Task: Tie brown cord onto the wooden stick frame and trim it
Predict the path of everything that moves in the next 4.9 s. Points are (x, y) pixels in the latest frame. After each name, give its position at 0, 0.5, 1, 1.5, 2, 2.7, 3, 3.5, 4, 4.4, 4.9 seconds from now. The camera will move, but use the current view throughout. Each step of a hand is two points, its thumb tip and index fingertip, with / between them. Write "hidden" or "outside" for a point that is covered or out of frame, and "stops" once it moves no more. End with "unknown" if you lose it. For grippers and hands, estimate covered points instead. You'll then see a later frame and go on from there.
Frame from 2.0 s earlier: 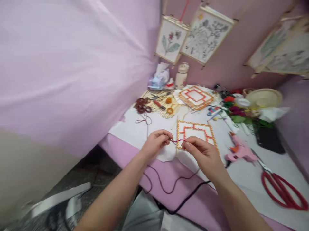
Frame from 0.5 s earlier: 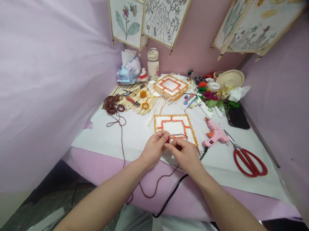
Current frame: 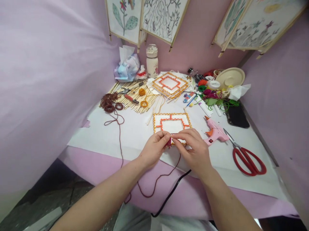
long brown cord: (149, 196) (148, 196) (147, 197) (148, 197) (147, 197) (147, 201) (147, 202) (146, 200) (147, 207) (147, 211) (147, 204)
left hand: (173, 134)/(171, 139) (170, 134)/(173, 139) (175, 139)/(175, 140) (173, 139)/(174, 140) (175, 142)/(174, 142) (169, 140)/(168, 141) (157, 130)/(159, 128) (148, 124)/(151, 119) (170, 146)/(168, 144) (170, 149)/(169, 148) outside
right hand: (176, 140)/(172, 138) (176, 139)/(173, 139) (177, 139)/(174, 139) (175, 140)/(170, 138) (177, 139)/(176, 140) (184, 132)/(182, 132) (183, 132)/(182, 132) (177, 136)/(175, 138) (172, 143)/(170, 145) (170, 147)/(168, 147) (166, 148)/(165, 146)

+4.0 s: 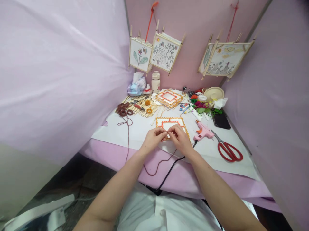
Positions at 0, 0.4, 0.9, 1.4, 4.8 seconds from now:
long brown cord: (152, 175) (152, 175) (152, 175) (154, 176) (153, 158)
left hand: (168, 133)/(167, 134) (168, 133)/(168, 136) (145, 201)/(146, 202) (108, 223)/(106, 223) (140, 124)/(141, 121)
right hand: (170, 132)/(169, 134) (168, 133)/(167, 134) (166, 136)/(165, 135) (156, 133)/(155, 133) (169, 127)/(168, 130)

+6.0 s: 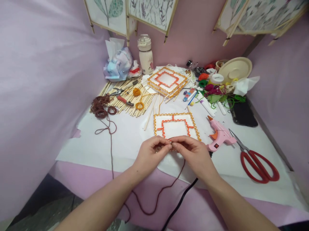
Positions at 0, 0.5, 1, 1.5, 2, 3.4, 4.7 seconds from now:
short brown cord piece: hidden hidden hidden hidden hidden (178, 143) (165, 140)
left hand: (172, 146)/(171, 147) (173, 145)/(177, 148) (172, 146)/(171, 151) (174, 149)/(172, 155) (167, 148)/(168, 149) (159, 132)/(165, 132) (154, 133)/(163, 136)
right hand: (173, 143)/(171, 141) (173, 146)/(170, 146) (176, 143)/(172, 143) (175, 147)/(175, 149) (190, 141)/(191, 145) (183, 138)/(182, 142) (169, 134)/(170, 139)

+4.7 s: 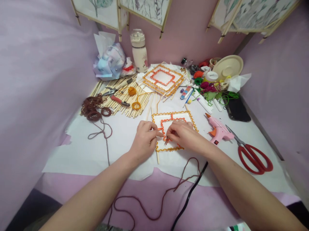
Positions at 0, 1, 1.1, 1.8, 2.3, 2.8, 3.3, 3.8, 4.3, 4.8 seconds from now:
left hand: (154, 134)/(164, 137) (167, 141)/(169, 140) (167, 141)/(169, 141) (162, 138)/(167, 138) (160, 142)/(168, 142) (160, 141)/(169, 138) (161, 139)/(171, 140) (162, 139)/(170, 140) (163, 135)/(165, 134) (166, 141)/(170, 141)
right hand: (169, 133)/(170, 138) (169, 134)/(171, 140) (170, 135)/(171, 140) (170, 135)/(171, 140) (171, 135)/(172, 140) (170, 131)/(170, 136) (171, 132)/(170, 136) (170, 131)/(170, 137) (170, 134)/(170, 138) (168, 140)/(166, 142)

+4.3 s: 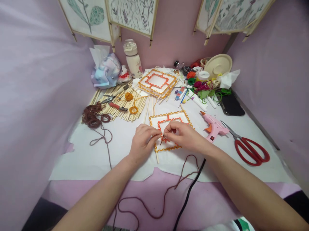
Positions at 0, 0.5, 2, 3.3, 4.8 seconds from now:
short brown cord piece: (162, 138) (165, 138) (168, 137) (168, 143) (138, 131)
red-handled scissors: (245, 144) (245, 144) (244, 143) (196, 178) hidden
left hand: (160, 135)/(161, 134) (162, 141)/(165, 140) (168, 142)/(165, 144) (169, 149)/(167, 149) (138, 133)/(139, 133)
right hand: (166, 134)/(166, 138) (163, 139)/(163, 142) (242, 140)/(242, 137) (185, 183)/(192, 179) unknown

